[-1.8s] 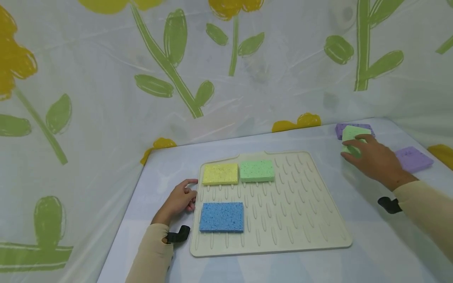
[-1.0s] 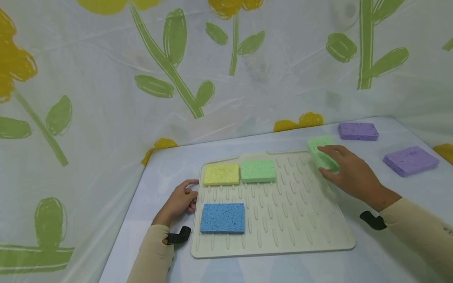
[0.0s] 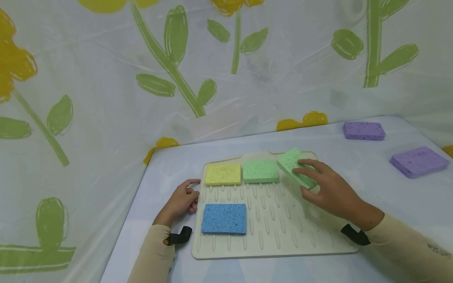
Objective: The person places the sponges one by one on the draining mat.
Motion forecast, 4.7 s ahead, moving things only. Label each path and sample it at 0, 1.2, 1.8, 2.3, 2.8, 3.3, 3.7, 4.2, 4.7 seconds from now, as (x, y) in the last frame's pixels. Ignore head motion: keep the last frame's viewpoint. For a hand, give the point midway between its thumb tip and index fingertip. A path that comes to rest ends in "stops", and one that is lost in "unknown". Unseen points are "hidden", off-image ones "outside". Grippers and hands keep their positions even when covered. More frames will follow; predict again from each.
light green sponge: (298, 168) (271, 197) (273, 214) (274, 219) stops
right hand: (297, 180) (274, 213) (276, 226) (277, 230) (279, 228) (278, 228) (278, 228) (278, 228) (278, 224)

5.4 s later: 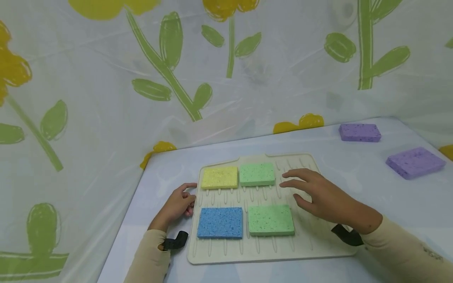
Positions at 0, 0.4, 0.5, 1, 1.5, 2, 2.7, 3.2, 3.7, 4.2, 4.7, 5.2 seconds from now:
right hand: (287, 193) (291, 188) (292, 187) (294, 184) (298, 175) (312, 162) (322, 158) (328, 156) (339, 154) (364, 151) (396, 157) (394, 164)

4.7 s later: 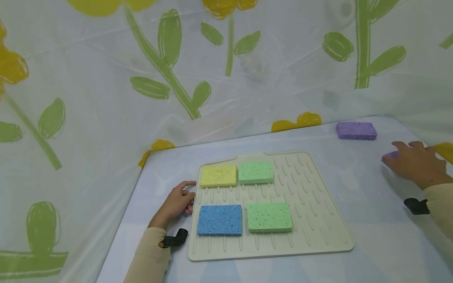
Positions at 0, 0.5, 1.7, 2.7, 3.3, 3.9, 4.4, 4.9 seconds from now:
purple sponge: (411, 160) (410, 160) (350, 154) (300, 167) (299, 168) stops
right hand: (392, 155) (389, 162) (340, 161) (297, 182) (292, 178) (293, 173) (293, 175) (293, 170)

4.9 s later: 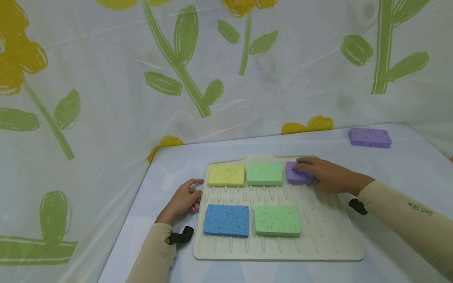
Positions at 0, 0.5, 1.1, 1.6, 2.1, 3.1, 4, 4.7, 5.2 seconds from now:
purple sponge: (370, 138) (370, 138) (370, 138) (369, 137) (367, 137) (359, 140) (366, 148) (339, 175) (330, 208)
right hand: (303, 174) (324, 155) (358, 149) unknown

